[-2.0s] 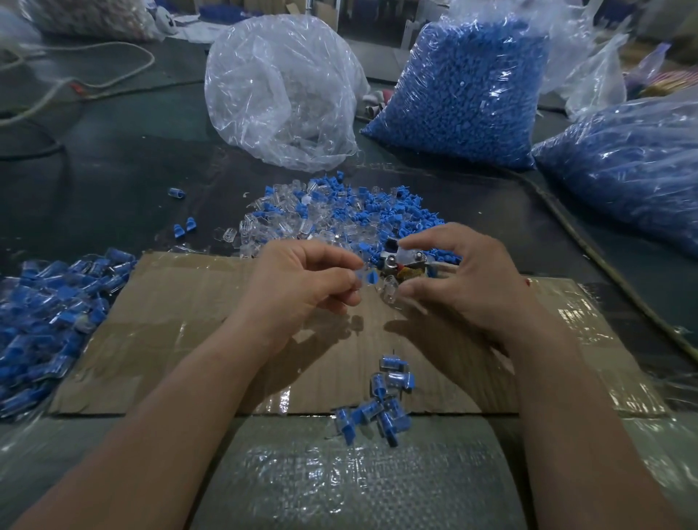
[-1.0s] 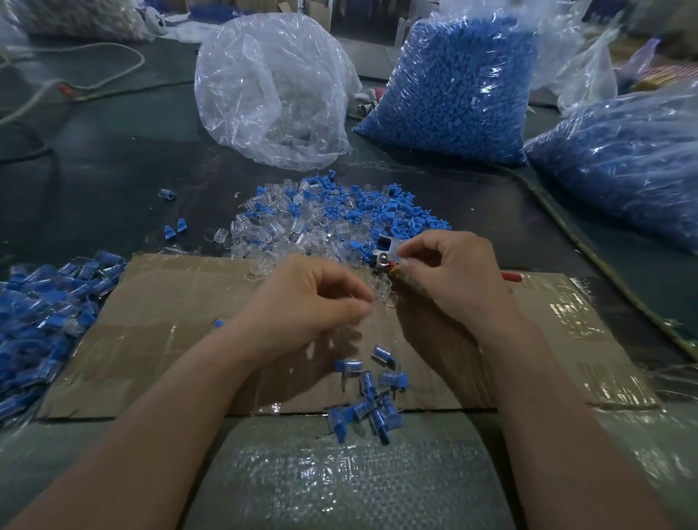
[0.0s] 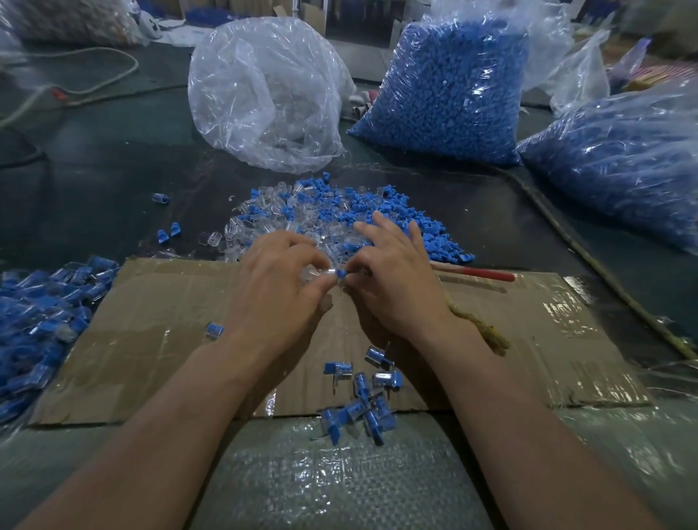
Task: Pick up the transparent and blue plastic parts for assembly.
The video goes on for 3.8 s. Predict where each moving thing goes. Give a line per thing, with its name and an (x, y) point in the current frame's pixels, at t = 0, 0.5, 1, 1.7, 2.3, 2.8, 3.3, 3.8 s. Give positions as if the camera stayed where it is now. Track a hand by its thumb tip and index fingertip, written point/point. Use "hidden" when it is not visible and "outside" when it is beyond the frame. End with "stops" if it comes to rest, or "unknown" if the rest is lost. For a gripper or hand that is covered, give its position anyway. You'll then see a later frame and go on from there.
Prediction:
clear plastic shell: (320, 273) (333, 264) (329, 260) (336, 265) (342, 268) (335, 264) (335, 265) hidden
small blue plastic insert: (340, 273) (355, 248) (366, 243) (351, 259) (349, 268) (344, 263) (344, 264) (340, 270)
left hand: (331, 269)/(326, 260) (349, 273)/(342, 263) (325, 265)/(324, 255) (336, 269)/(332, 263) (349, 273)/(344, 263) (333, 268)/(337, 260) (328, 274)/(339, 260) (337, 275)/(335, 269)
right hand: (342, 271)/(343, 269) (357, 255)/(341, 235) (355, 250)/(359, 241) (335, 271)/(343, 259) (330, 282)/(339, 264) (335, 277)/(333, 253) (337, 278)/(332, 253) (333, 286)/(330, 263)

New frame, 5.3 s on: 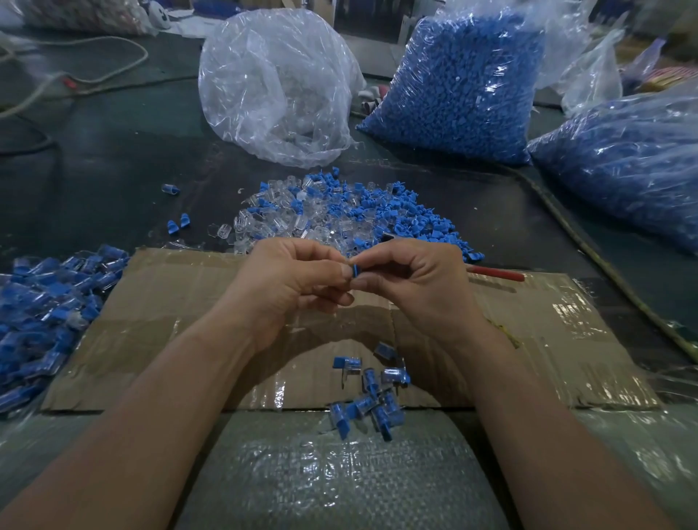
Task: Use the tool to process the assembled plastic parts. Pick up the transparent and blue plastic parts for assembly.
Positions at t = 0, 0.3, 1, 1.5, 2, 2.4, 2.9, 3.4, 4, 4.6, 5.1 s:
pliers with red and yellow handles: (480, 271) (480, 271) (414, 269) (415, 248) (381, 231) (368, 244) (367, 247) (367, 248) (417, 240) (419, 253) (413, 258)
clear plastic shell: hidden hidden hidden hidden (319, 237) hidden hidden hidden hidden (356, 365) (356, 365)
small blue plastic insert: (354, 271) (353, 274) (348, 259) (339, 252) (318, 226) (321, 225) (321, 228) (323, 231) (383, 352) (354, 378) (354, 378)
left hand: (353, 282)/(354, 277) (351, 286)/(354, 279) (344, 270)/(344, 266) (335, 264)/(334, 257) (318, 235)/(315, 228) (324, 234)/(320, 226) (325, 234)/(322, 232) (321, 235)/(320, 232) (385, 344)/(389, 333) (329, 262)/(328, 242) (333, 268)/(343, 240)
right hand: (347, 283)/(344, 251) (347, 287)/(340, 257) (413, 313)/(437, 248) (428, 282)/(431, 255) (405, 272)/(396, 233) (392, 279)/(382, 240) (386, 284)/(375, 251) (384, 282)/(374, 248) (409, 271)/(434, 241) (404, 282)/(442, 252) (399, 288)/(436, 257)

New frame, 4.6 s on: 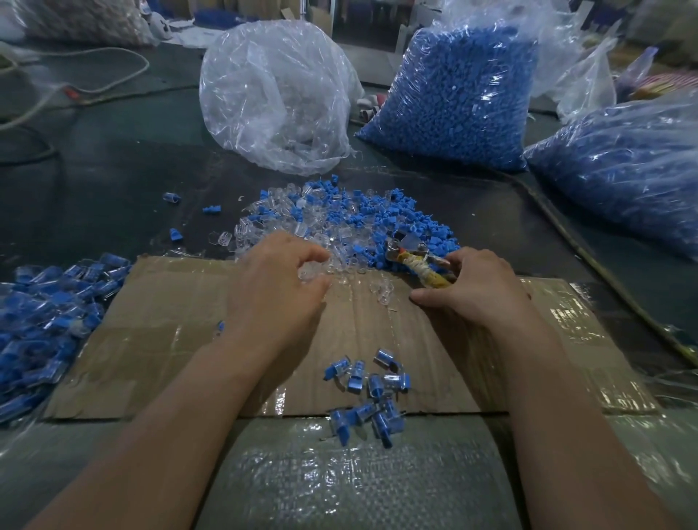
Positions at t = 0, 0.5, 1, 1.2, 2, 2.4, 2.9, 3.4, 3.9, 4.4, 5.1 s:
pliers with red and yellow handles: (418, 260) (412, 265) (405, 253) (479, 285) stops
clear plastic shell: hidden (328, 284) (326, 274) (322, 267) (331, 262) (332, 257) (337, 261) (341, 263) hidden hidden (343, 267)
left hand: (330, 269)/(328, 249) (333, 274)/(343, 247) (336, 270)/(332, 257) (336, 263)/(331, 244) (341, 266)/(336, 240) (341, 264)/(339, 231) (333, 258)/(331, 257) (345, 267)/(348, 256) (347, 267)/(355, 256) (351, 268)/(350, 263) (343, 270)/(353, 268)
right hand: (404, 289)/(441, 258) (399, 294)/(435, 263) (381, 244)/(382, 223) (361, 262)/(341, 230) (365, 264)/(344, 252) (359, 271)/(347, 268) (356, 261)/(359, 246) (343, 266)/(350, 262) (333, 275)/(335, 250) (344, 275)/(337, 258) (346, 276)/(344, 246)

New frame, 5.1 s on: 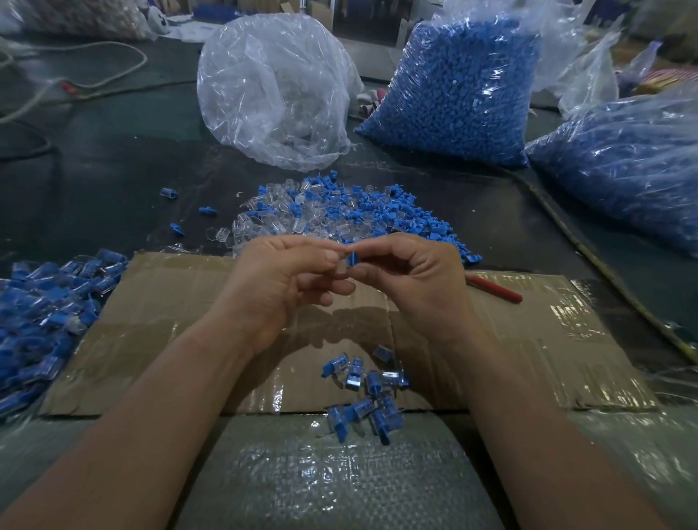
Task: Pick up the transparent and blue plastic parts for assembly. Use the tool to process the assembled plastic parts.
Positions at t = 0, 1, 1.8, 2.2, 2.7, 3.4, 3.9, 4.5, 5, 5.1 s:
pliers with red and yellow handles: (480, 283) (480, 283) (480, 283) (420, 267) (422, 239) (368, 246) (363, 251) (365, 254) stops
small blue plastic insert: (352, 259) (352, 264) (345, 260) (342, 257) (336, 253) (318, 229) (318, 229) (320, 234) stops
left hand: (341, 266)/(351, 264) (349, 273)/(350, 263) (340, 269)/(337, 263) (340, 263)/(336, 258) (333, 261)/(330, 255) (322, 236)/(318, 229) (321, 236)/(320, 230) stops
right hand: (344, 272)/(343, 242) (348, 273)/(345, 237) (395, 246)/(411, 211) (408, 311)/(441, 264) (428, 273)/(439, 257) (390, 279)/(387, 255) (380, 282)/(382, 259) (375, 287)/(380, 265) (378, 288)/(379, 278) (379, 288)/(379, 277)

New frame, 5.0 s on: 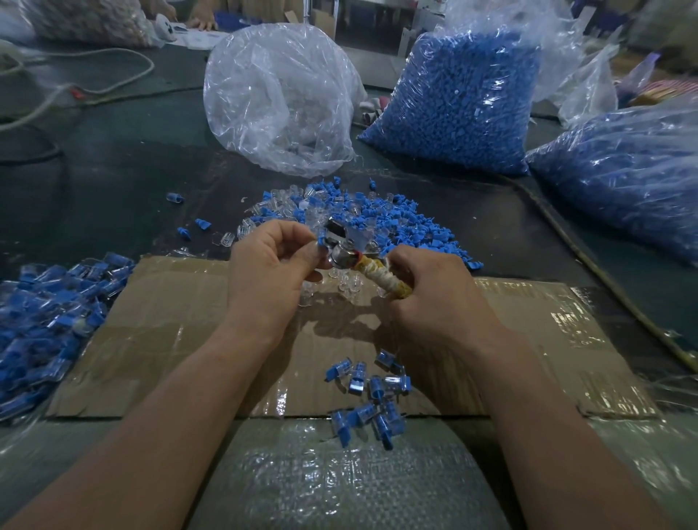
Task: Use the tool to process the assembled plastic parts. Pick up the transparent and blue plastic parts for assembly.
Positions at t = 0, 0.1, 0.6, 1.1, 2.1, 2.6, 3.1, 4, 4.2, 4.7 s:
pliers with red and yellow handles: (365, 263) (366, 264) (399, 236) (434, 264) (427, 265) (489, 280) stops
small blue plastic insert: (322, 242) (321, 242) (334, 247) (392, 367) hidden hidden hidden hidden hidden hidden
clear plastic shell: hidden hidden hidden hidden (338, 286) (327, 270) (331, 268) (336, 244) (342, 248) (345, 265)
small blue plastic insert: hidden hidden hidden hidden hidden hidden hidden (364, 247) (358, 249) (355, 262)
left hand: (322, 246)/(322, 241) (322, 246)/(322, 241) (332, 252)/(329, 243) (391, 373)/(392, 360) (348, 280)/(349, 262) (339, 262)/(338, 250) (341, 264)/(338, 252) (331, 250)/(340, 240) (342, 257)/(349, 246) (345, 270)/(351, 251)
right hand: (381, 294)/(381, 284) (381, 294)/(381, 282) (409, 276)/(410, 248) (418, 288)/(456, 266) (408, 288)/(455, 260) (390, 246)/(394, 237) (373, 259)/(371, 247) (368, 242)/(361, 232) (366, 245)/(358, 237) (352, 264)/(362, 278)

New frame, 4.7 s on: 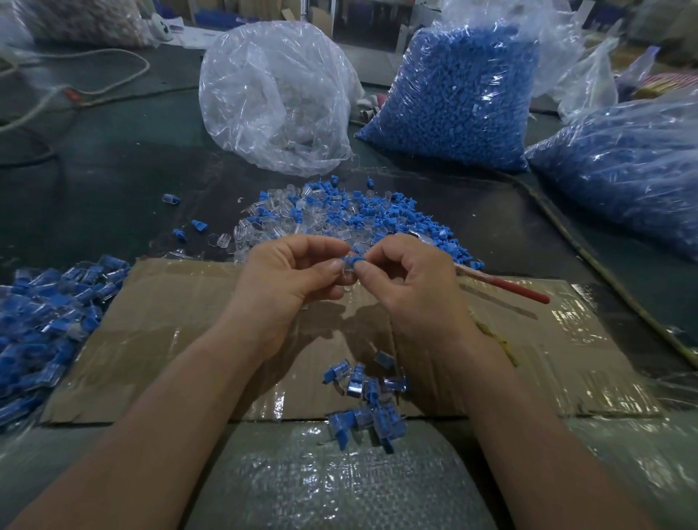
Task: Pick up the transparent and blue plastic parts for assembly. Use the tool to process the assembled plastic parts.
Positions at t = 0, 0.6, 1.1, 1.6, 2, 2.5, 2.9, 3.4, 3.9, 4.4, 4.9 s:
pliers with red and yellow handles: (483, 278) (483, 278) (483, 278) (483, 278) (483, 278) (483, 278) (483, 278) (483, 278) (483, 278) (427, 268) (423, 270)
small blue plastic insert: (352, 262) (354, 263) (356, 265) (352, 256) (354, 261) (349, 270) (352, 273) (355, 276) (351, 276) (339, 261) (337, 259)
left hand: (342, 271)/(348, 251) (345, 274)/(355, 258) (346, 272)/(361, 261) (341, 264)/(347, 253) (342, 263)/(351, 259) (348, 277)/(347, 272) (350, 283)/(347, 278) (352, 287)/(351, 277) (350, 288)/(347, 280) (339, 270)/(336, 263) (333, 272)/(333, 263)
right hand: (349, 264)/(359, 278) (344, 272)/(354, 276) (352, 279)/(347, 254) (345, 268)/(346, 243) (345, 275)/(348, 259) (340, 287)/(341, 268) (347, 279)/(341, 248) (352, 278)/(347, 254) (346, 287)/(342, 258) (413, 302)/(450, 242) (429, 301)/(441, 275)

